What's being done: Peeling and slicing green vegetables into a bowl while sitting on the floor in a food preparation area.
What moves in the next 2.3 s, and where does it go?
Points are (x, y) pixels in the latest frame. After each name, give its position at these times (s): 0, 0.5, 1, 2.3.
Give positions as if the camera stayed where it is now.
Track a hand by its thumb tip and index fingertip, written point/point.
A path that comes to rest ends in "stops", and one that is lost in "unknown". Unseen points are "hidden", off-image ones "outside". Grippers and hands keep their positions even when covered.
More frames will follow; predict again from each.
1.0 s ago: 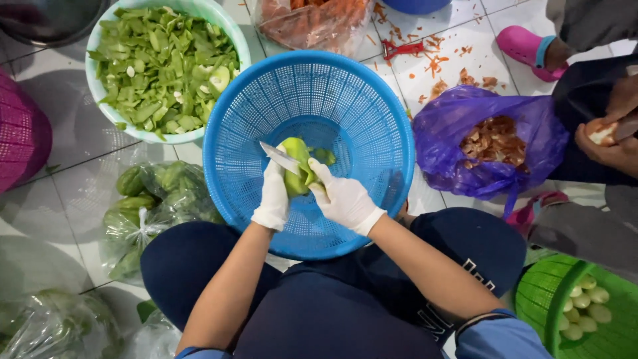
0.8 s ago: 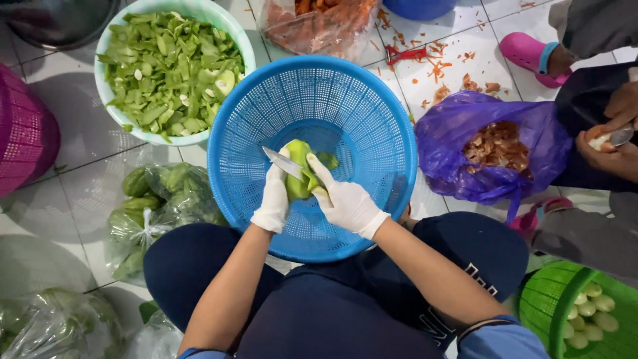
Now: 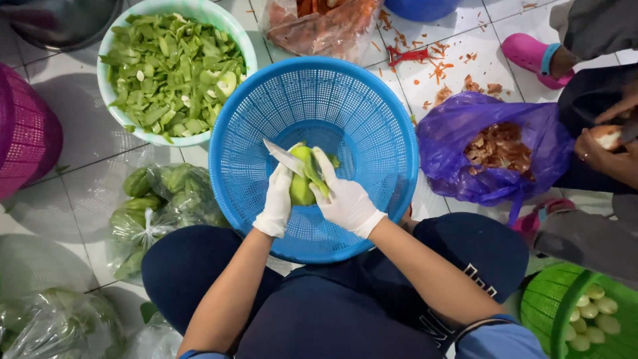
partly peeled green chayote: (303, 177) (306, 185) (292, 172) (291, 171)
knife with pink handle: (297, 166) (301, 157) (328, 173) (289, 176)
left hand: (292, 160)/(301, 148) (302, 164)/(306, 148) (276, 150)/(286, 152) (274, 150)/(284, 151)
right hand: (315, 186)/(317, 156) (315, 177)/(316, 148) (329, 165)/(339, 187) (314, 195)/(310, 161)

